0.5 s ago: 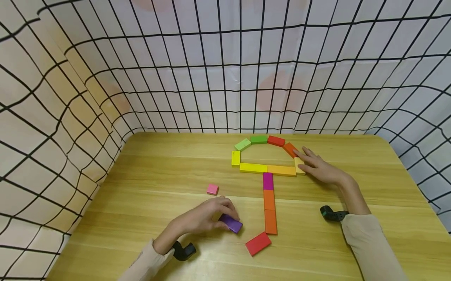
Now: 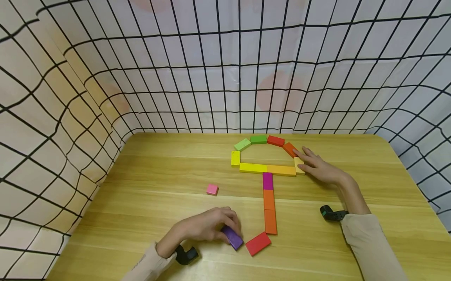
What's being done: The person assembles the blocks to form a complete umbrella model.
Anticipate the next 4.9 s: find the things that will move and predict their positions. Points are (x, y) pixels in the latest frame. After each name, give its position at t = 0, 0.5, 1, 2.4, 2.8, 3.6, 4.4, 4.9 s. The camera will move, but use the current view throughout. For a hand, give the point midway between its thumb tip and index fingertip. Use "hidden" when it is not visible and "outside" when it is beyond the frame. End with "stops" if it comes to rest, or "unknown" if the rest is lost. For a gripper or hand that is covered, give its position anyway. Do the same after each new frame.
small pink square block: (212, 189) (212, 189) (212, 189) (212, 192) (212, 198) (223, 217) stops
left hand: (239, 239) (240, 239) (241, 237) (218, 192) (216, 197) (226, 218) (230, 222) (231, 223)

